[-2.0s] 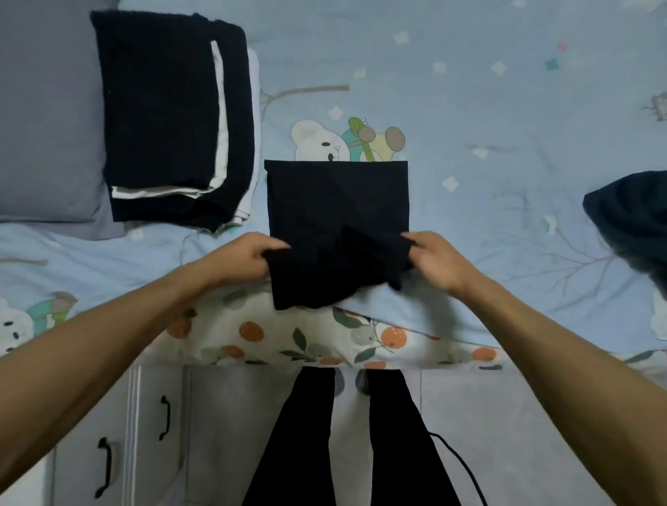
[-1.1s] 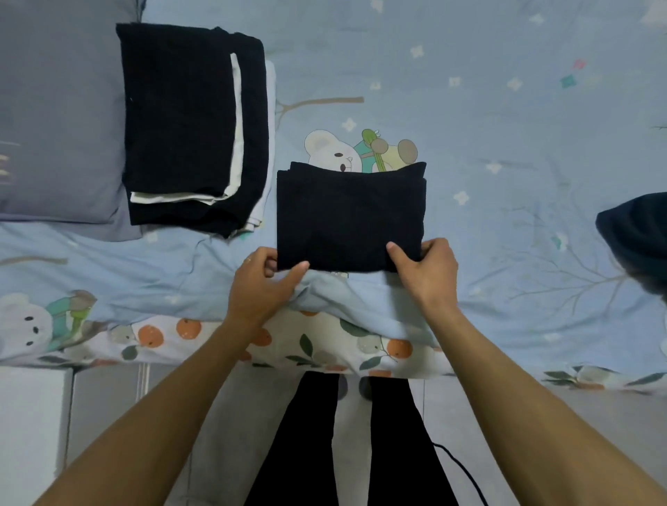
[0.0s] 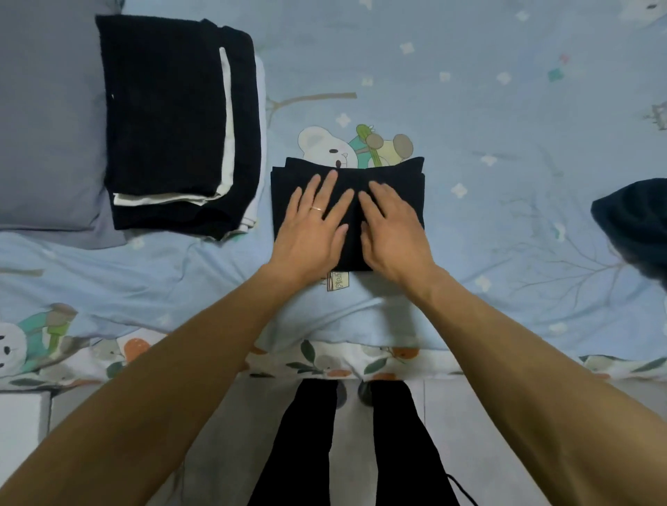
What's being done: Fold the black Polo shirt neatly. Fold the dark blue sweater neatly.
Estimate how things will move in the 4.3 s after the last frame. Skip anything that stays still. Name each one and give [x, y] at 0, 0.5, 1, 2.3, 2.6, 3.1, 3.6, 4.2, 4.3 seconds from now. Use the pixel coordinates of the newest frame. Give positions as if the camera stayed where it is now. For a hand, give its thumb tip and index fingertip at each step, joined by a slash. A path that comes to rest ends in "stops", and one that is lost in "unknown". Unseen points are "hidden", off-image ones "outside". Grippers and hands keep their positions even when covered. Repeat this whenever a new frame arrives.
black polo shirt: [349, 215] [351, 220] [358, 192] [167, 107] [151, 100] [167, 111] stops
left hand: [340, 227]/[341, 197] [342, 206]/[337, 164] [340, 186]/[331, 192] [132, 162]/[126, 150] [133, 160]/[91, 92] [165, 160]/[167, 51] [147, 123]/[161, 78] outside outside
right hand: [365, 226]/[367, 199] [377, 224]/[412, 190] [414, 163]/[419, 183] [198, 163]/[220, 161] [198, 145]/[218, 116] [219, 163]/[189, 44] [203, 139]/[201, 116] outside outside

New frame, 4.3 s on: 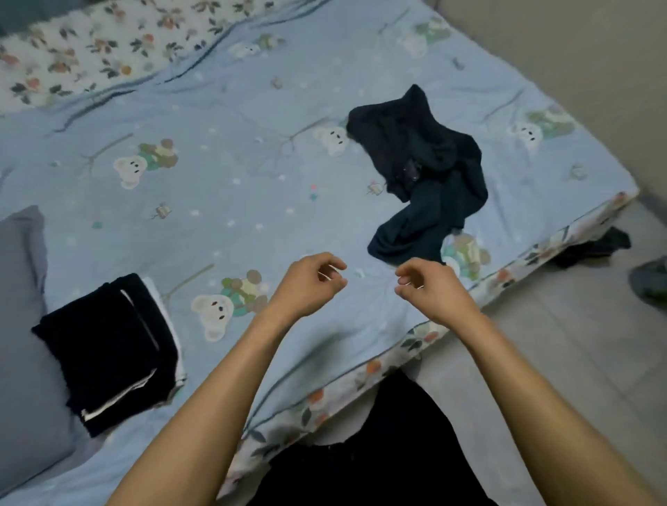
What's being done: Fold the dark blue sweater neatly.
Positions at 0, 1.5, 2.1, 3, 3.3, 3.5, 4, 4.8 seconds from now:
dark blue sweater: [432, 209] [361, 259] [323, 308] [265, 314] [278, 322] [281, 310] [272, 291] [257, 259]
left hand: [339, 281]/[343, 273] [336, 213]/[344, 207] [277, 317]/[277, 297] [171, 310]/[185, 306] [252, 311]/[238, 265] [215, 284]/[218, 290] [180, 263]/[172, 254] [67, 236]/[88, 223]
right hand: [394, 289]/[392, 278] [385, 260]/[374, 226] [284, 270]/[279, 275] [268, 273]/[264, 282] [220, 262]/[207, 269] [227, 262]/[230, 253] [300, 216]/[290, 219] [300, 121]/[303, 127]

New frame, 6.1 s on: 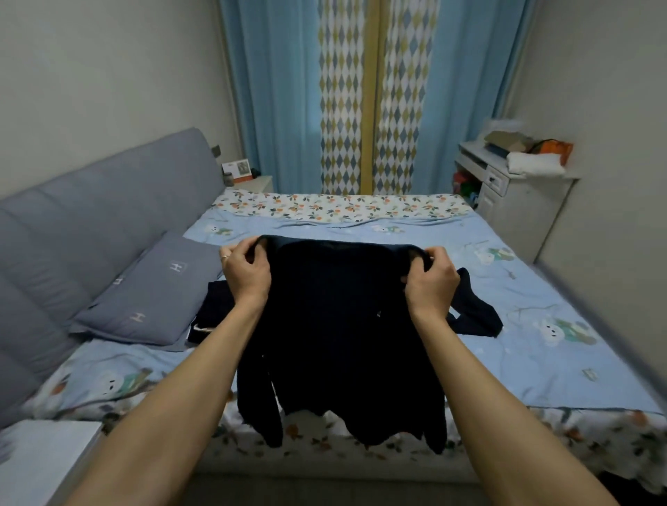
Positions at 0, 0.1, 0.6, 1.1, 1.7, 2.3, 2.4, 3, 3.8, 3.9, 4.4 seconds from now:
dark blue sweater: [342, 334] [342, 361] [326, 394] [318, 309] [325, 313] [330, 339] [330, 339] [330, 351] [356, 318] [362, 315] [367, 315]
left hand: [259, 242]/[261, 238] [260, 258]/[261, 256] [260, 305]/[258, 303] [278, 250]/[277, 253] [304, 270]/[303, 274] [327, 306]/[321, 297] [327, 308]/[323, 300] [366, 310]/[370, 311] [420, 284]/[421, 286] [421, 277]/[424, 279] [434, 283]/[437, 283]
right hand: [420, 255]/[417, 259] [417, 265]/[416, 275] [396, 316]/[400, 322] [361, 255]/[370, 260] [353, 271]/[360, 274] [343, 308]/[348, 299] [345, 310]/[349, 302] [385, 341]/[385, 344] [440, 284]/[450, 287] [454, 283]/[468, 284] [466, 288]/[464, 290]

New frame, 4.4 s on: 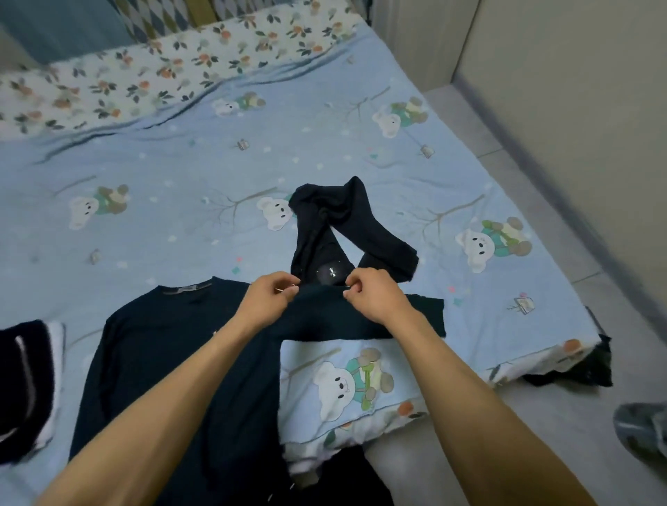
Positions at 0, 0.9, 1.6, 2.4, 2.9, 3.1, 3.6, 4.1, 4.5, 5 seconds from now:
dark blue sweater: [198, 386] [204, 386] [158, 409] [154, 418] [200, 395] [200, 395] [196, 357] [186, 363] [186, 363] [205, 365]
left hand: [297, 287]/[301, 284] outside/[55, 505] outside outside [59, 376]/[66, 374] [117, 333]/[124, 331] [139, 286]/[141, 287] [180, 308]/[170, 291] [229, 325]/[228, 305] [288, 326]/[293, 319]
right hand: [350, 290]/[349, 286] [65, 492]/[65, 493] outside/[2, 486] outside [134, 361]/[131, 363] [185, 318]/[182, 319] [208, 270]/[210, 270] [200, 303]/[205, 283] [244, 326]/[248, 310] [330, 326]/[328, 331]

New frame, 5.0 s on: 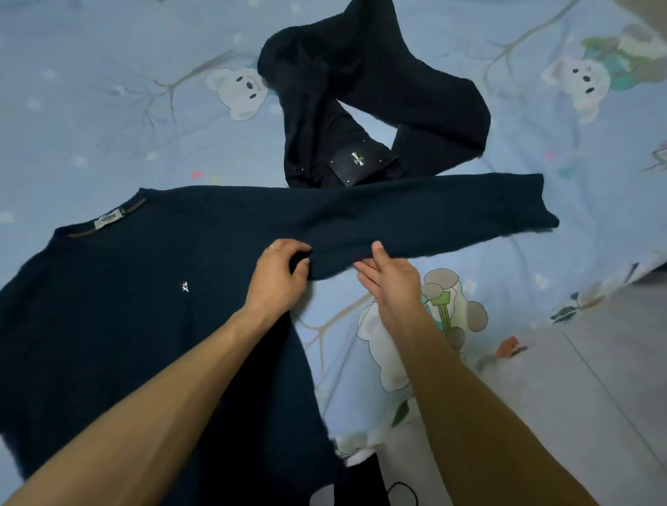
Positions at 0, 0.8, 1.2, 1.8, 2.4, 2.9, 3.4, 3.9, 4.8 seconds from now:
dark blue sweater: [177, 344] [168, 375] [157, 380] [113, 390] [121, 399] [159, 372] [176, 354] [156, 356] [170, 408]
left hand: [304, 260]/[308, 248] [169, 310]/[189, 309] [139, 363]/[140, 349] [43, 488]/[28, 497] [128, 398]/[111, 372] [226, 227]/[220, 230] [224, 200]/[232, 201] [273, 274]/[265, 238] [309, 445]/[283, 399]
right hand: [373, 246]/[370, 256] [230, 334]/[230, 343] [177, 389]/[183, 371] [117, 485]/[104, 478] [203, 396]/[184, 369] [266, 293]/[276, 280] [302, 274]/[300, 281] [283, 319]/[289, 324] [355, 436]/[364, 431]

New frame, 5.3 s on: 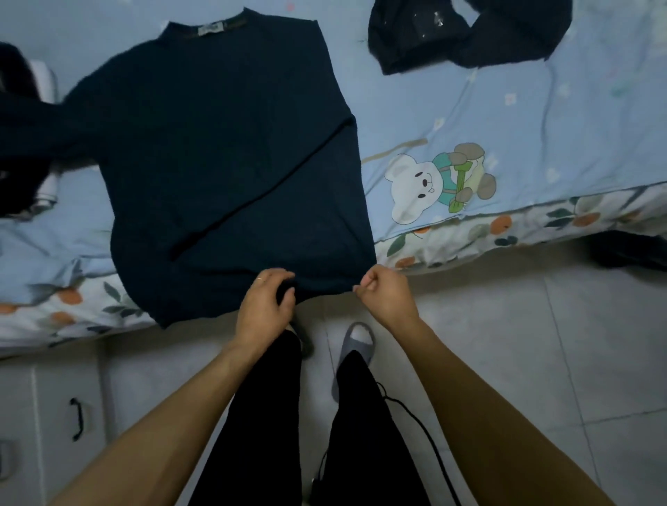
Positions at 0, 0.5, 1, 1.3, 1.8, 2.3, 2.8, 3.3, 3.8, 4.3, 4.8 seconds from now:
dark blue sweater: [240, 172] [209, 185] [162, 197] [182, 179] [187, 150] [150, 145] [89, 146] [157, 148] [218, 156] [240, 154] [224, 158]
left hand: [292, 289]/[291, 272] [166, 300]/[150, 305] [127, 306]/[117, 304] [140, 230]/[132, 222] [141, 239]/[133, 242] outside outside [13, 162]/[40, 166] [208, 174]/[213, 177] [258, 209]/[253, 214] [196, 184]/[199, 187]
right hand: [357, 285]/[366, 288] [232, 311]/[233, 314] [206, 302]/[204, 306] [193, 252]/[191, 256] [179, 196]/[183, 199] [68, 179]/[67, 181] [10, 180]/[5, 185] [80, 184]/[75, 186] [278, 187]/[281, 179] [339, 214]/[332, 237] [267, 176]/[266, 185]

